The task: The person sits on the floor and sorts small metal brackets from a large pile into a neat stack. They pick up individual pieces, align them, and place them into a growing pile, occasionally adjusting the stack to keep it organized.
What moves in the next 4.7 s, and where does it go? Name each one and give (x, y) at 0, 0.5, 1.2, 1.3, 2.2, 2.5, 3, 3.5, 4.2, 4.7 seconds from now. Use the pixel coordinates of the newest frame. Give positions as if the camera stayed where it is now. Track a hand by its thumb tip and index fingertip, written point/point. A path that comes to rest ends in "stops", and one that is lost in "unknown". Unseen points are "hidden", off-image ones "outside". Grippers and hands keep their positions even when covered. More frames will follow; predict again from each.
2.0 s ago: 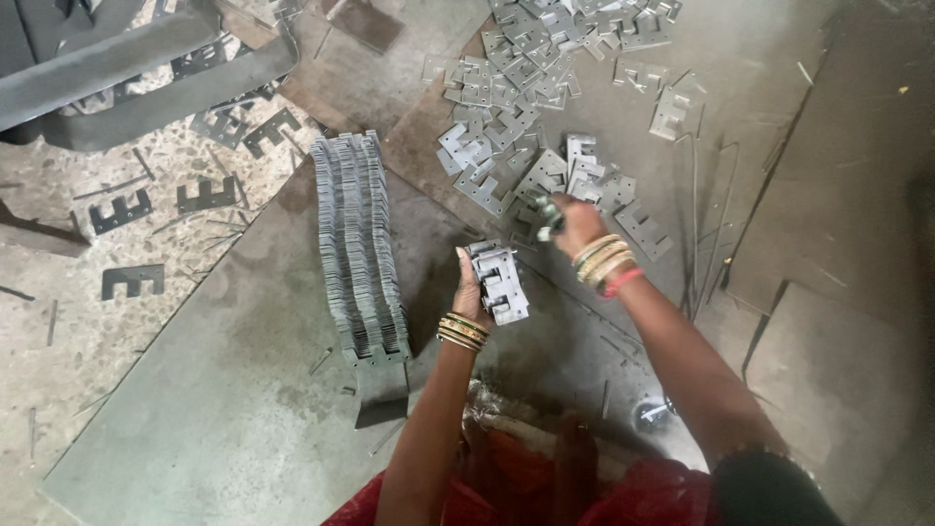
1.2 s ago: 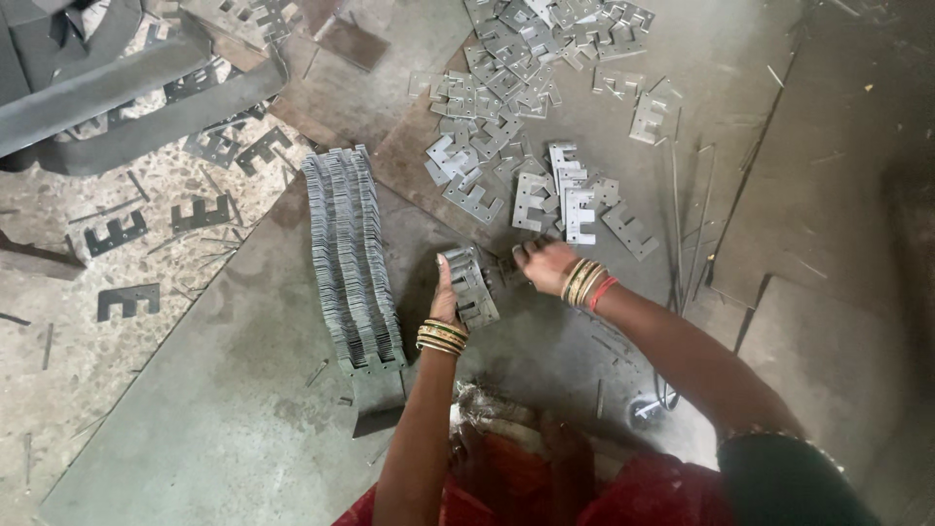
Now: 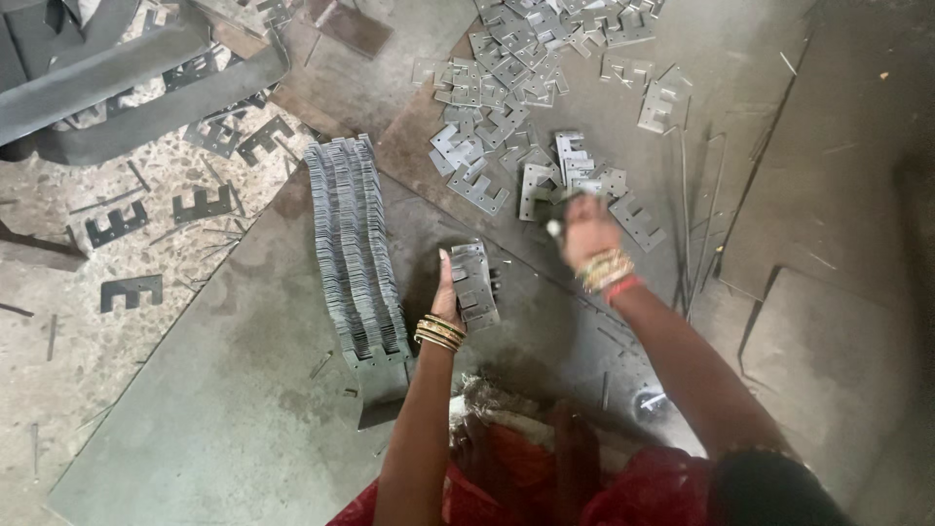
E-shaped metal bracket: (538, 191) (538, 191) (538, 191) (538, 191) (540, 217) (547, 232) (510, 281) hidden hidden hidden
E-shaped metal bracket: hidden hidden hidden hidden (541, 269) (541, 269) (541, 269) (541, 269) (541, 266) (453, 270)
left hand: (440, 253)/(480, 261) (458, 256)/(475, 260) (454, 254)/(479, 260) (459, 261)/(479, 262) (469, 261)/(476, 263) (470, 262)/(480, 264) (465, 264)/(473, 263) (470, 265)/(474, 267) stops
right hand: (561, 233)/(581, 206) (580, 245)/(586, 235) (557, 262)/(539, 240) (547, 245)/(543, 218) (562, 230)/(565, 203) (571, 237)/(595, 196) (552, 264)/(544, 249) (553, 247)/(560, 233) (547, 288)/(551, 282) (603, 228)/(607, 201)

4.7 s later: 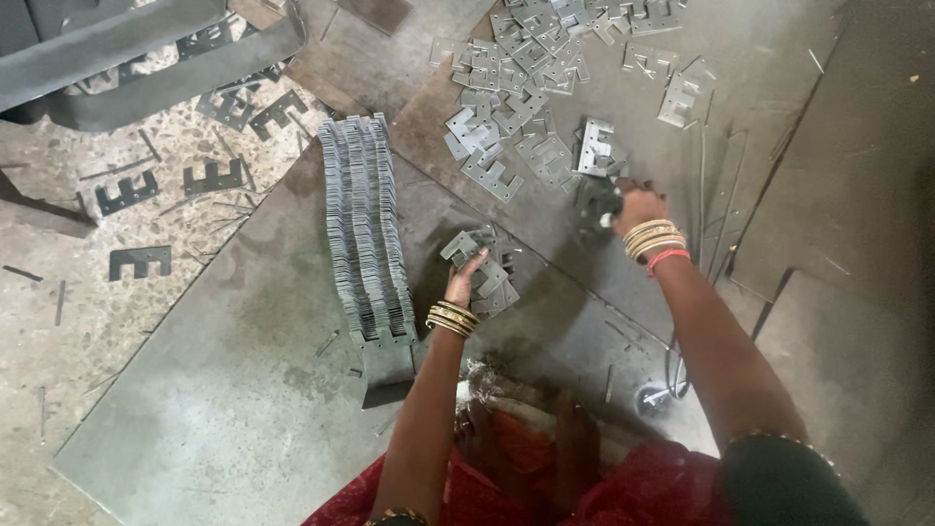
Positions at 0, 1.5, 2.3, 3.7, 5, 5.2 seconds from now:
handful of E-shaped metal brackets: (484, 270) (481, 268) (480, 267) (392, 369) (388, 302) (393, 300)
long stack of brackets on a metal tray: (364, 237) (364, 237) (364, 237) (364, 237) (364, 237) (345, 213)
E-shaped metal bracket: (599, 203) (573, 232) (559, 265) hidden hidden hidden
left hand: (481, 252)/(481, 247) (486, 257)/(492, 248) (484, 251)/(492, 242) (386, 400)/(360, 334) (379, 323)/(333, 287) (395, 320)/(334, 279)
right hand: (615, 216)/(620, 188) (607, 237)/(603, 207) (560, 277)/(566, 237) (428, 378)/(417, 343) (412, 309)/(422, 265) (399, 307)/(408, 258)

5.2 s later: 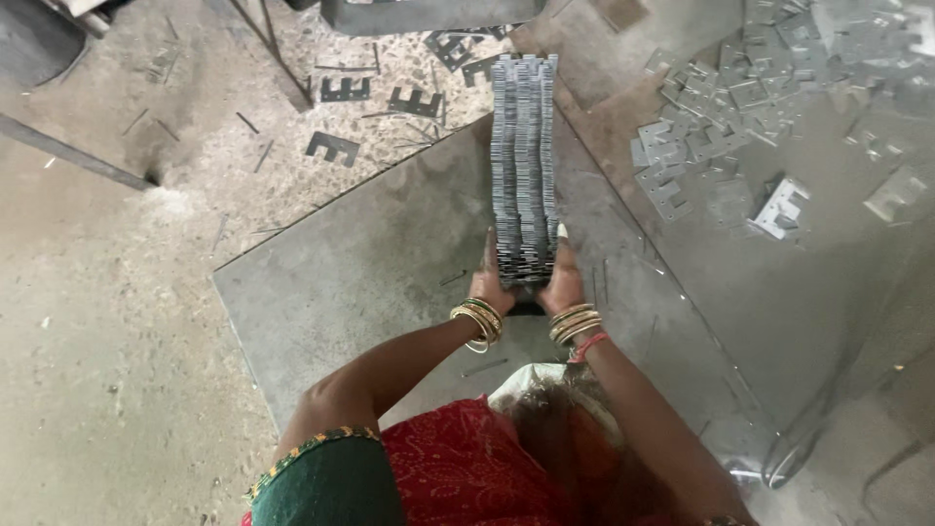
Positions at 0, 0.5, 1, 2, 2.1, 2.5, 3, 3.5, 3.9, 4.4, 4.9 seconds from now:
long stack of brackets on a metal tray: (524, 172) (526, 170) (525, 172) (538, 160) (529, 161) (515, 179) (537, 182) (571, 176) (591, 157) (574, 156) (574, 156)
long hooked metal rod: (830, 358) (830, 358) (830, 358) (830, 358) (830, 358) (830, 358) (830, 358) (830, 358) (830, 358) (895, 347) (920, 113)
left hand: (517, 286)/(482, 228) (540, 290)/(495, 216) (535, 273)/(485, 211) (540, 317)/(542, 305) (539, 318)/(540, 304) (531, 338)/(536, 325) (528, 336)/(532, 328) (539, 332)/(543, 327) (549, 332)/(553, 309) (707, 299)/(711, 277) (693, 174)/(666, 123)
right hand: (528, 275)/(555, 236) (532, 260)/(567, 226) (539, 280)/(546, 239) (637, 153)/(645, 125) (609, 125)/(615, 94) (486, 73)/(512, 64) (533, 82)/(570, 77) (661, 116)/(685, 64) (855, 384)/(893, 388) (908, 417)/(897, 432) (914, 213)/outside

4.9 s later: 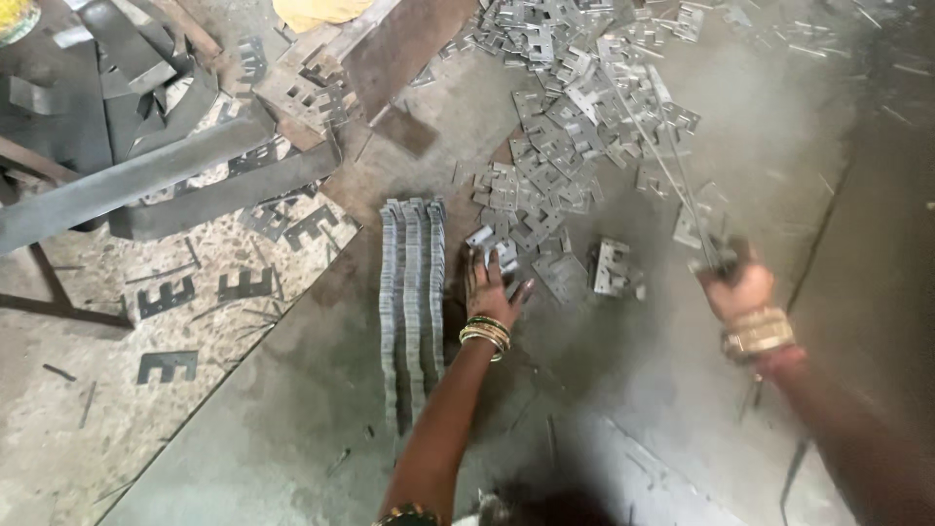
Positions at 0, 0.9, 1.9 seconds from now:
long hooked metal rod: (669, 175) (622, 54) (606, 315)
pile of loose E-shaped brackets: (584, 110) (614, 113) (618, 258)
left hand: (531, 284)/(492, 249) (545, 277)/(497, 238) (560, 315)/(489, 269)
right hand: (696, 267)/(723, 243) (600, 87)/(616, 87) (645, 440)/(652, 413)

